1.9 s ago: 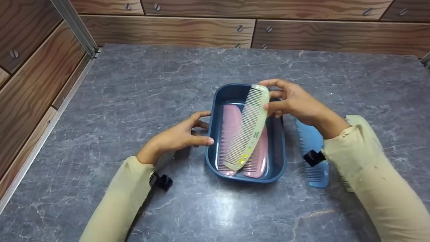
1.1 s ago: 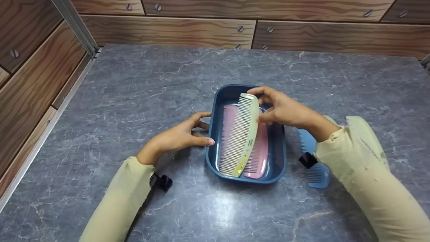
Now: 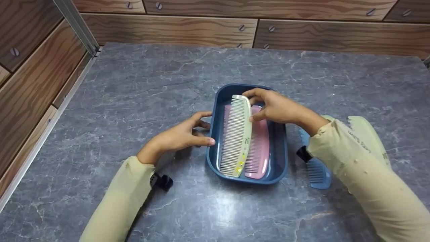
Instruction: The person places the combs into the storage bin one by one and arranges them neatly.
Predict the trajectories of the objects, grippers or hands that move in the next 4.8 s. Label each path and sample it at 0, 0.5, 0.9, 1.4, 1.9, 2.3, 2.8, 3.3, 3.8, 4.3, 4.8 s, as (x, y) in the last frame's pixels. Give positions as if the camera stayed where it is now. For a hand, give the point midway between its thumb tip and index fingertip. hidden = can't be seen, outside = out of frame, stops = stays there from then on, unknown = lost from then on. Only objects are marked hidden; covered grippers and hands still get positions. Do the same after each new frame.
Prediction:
blue comb: (313, 160) (313, 160) (313, 160) (313, 160) (313, 160) (313, 160) (313, 160) (313, 160) (313, 160) (315, 149) (314, 150)
right hand: (250, 112) (248, 111) (247, 114) (254, 111) (276, 100) (296, 100) (306, 114) (308, 119) (308, 123) (307, 125) (308, 126)

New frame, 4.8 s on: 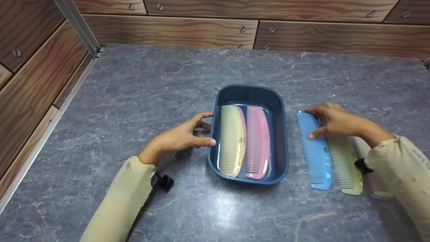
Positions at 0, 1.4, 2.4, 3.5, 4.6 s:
blue comb: (315, 150) (314, 151) (324, 154) (330, 136) (292, 120)
right hand: (308, 127) (302, 126) (306, 126) (328, 102) (304, 89)

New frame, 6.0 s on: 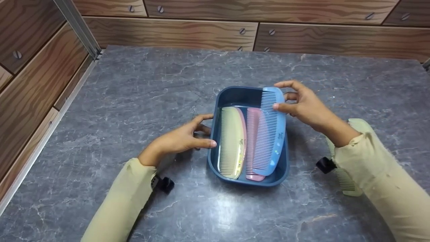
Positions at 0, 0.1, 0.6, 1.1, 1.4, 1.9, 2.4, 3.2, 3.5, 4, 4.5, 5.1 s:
blue comb: (270, 131) (270, 132) (269, 132) (267, 132) (266, 134) (259, 140) stops
pale green comb: (339, 165) (339, 165) (339, 165) (339, 165) (339, 165) (339, 165) (339, 165) (339, 165) (339, 165) (339, 165) (339, 165) (348, 157)
right hand: (277, 100) (277, 101) (276, 102) (275, 103) (275, 104) (278, 101) (286, 99) (315, 108) (318, 114) (324, 120) (326, 124) (328, 128)

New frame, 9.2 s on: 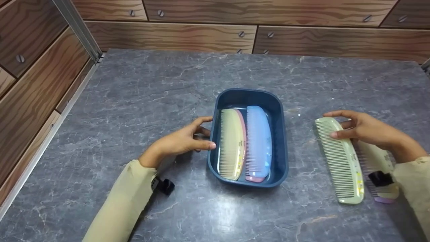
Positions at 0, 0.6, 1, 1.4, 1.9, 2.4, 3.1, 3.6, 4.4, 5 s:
pale green comb: (341, 160) (343, 151) (339, 144) (330, 135) (311, 128) (297, 129) (286, 130) (279, 133) (269, 135) (267, 138)
right hand: (329, 128) (335, 118) (334, 112) (332, 105) (316, 97) (301, 98) (288, 98) (281, 101) (271, 105) (272, 108)

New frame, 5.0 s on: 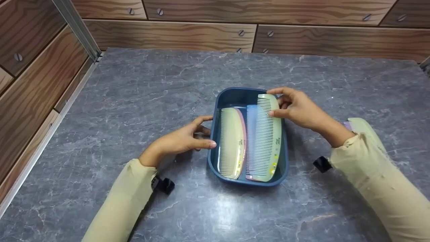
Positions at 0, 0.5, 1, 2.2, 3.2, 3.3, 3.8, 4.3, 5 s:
pale green comb: (267, 137) (266, 138) (259, 145) stops
pale green comb: (368, 136) (368, 136) (368, 136) (368, 136) (368, 136) (368, 136) (379, 156) stops
right hand: (272, 107) (271, 107) (277, 104) (342, 108) (359, 122) (360, 124) (362, 130) stops

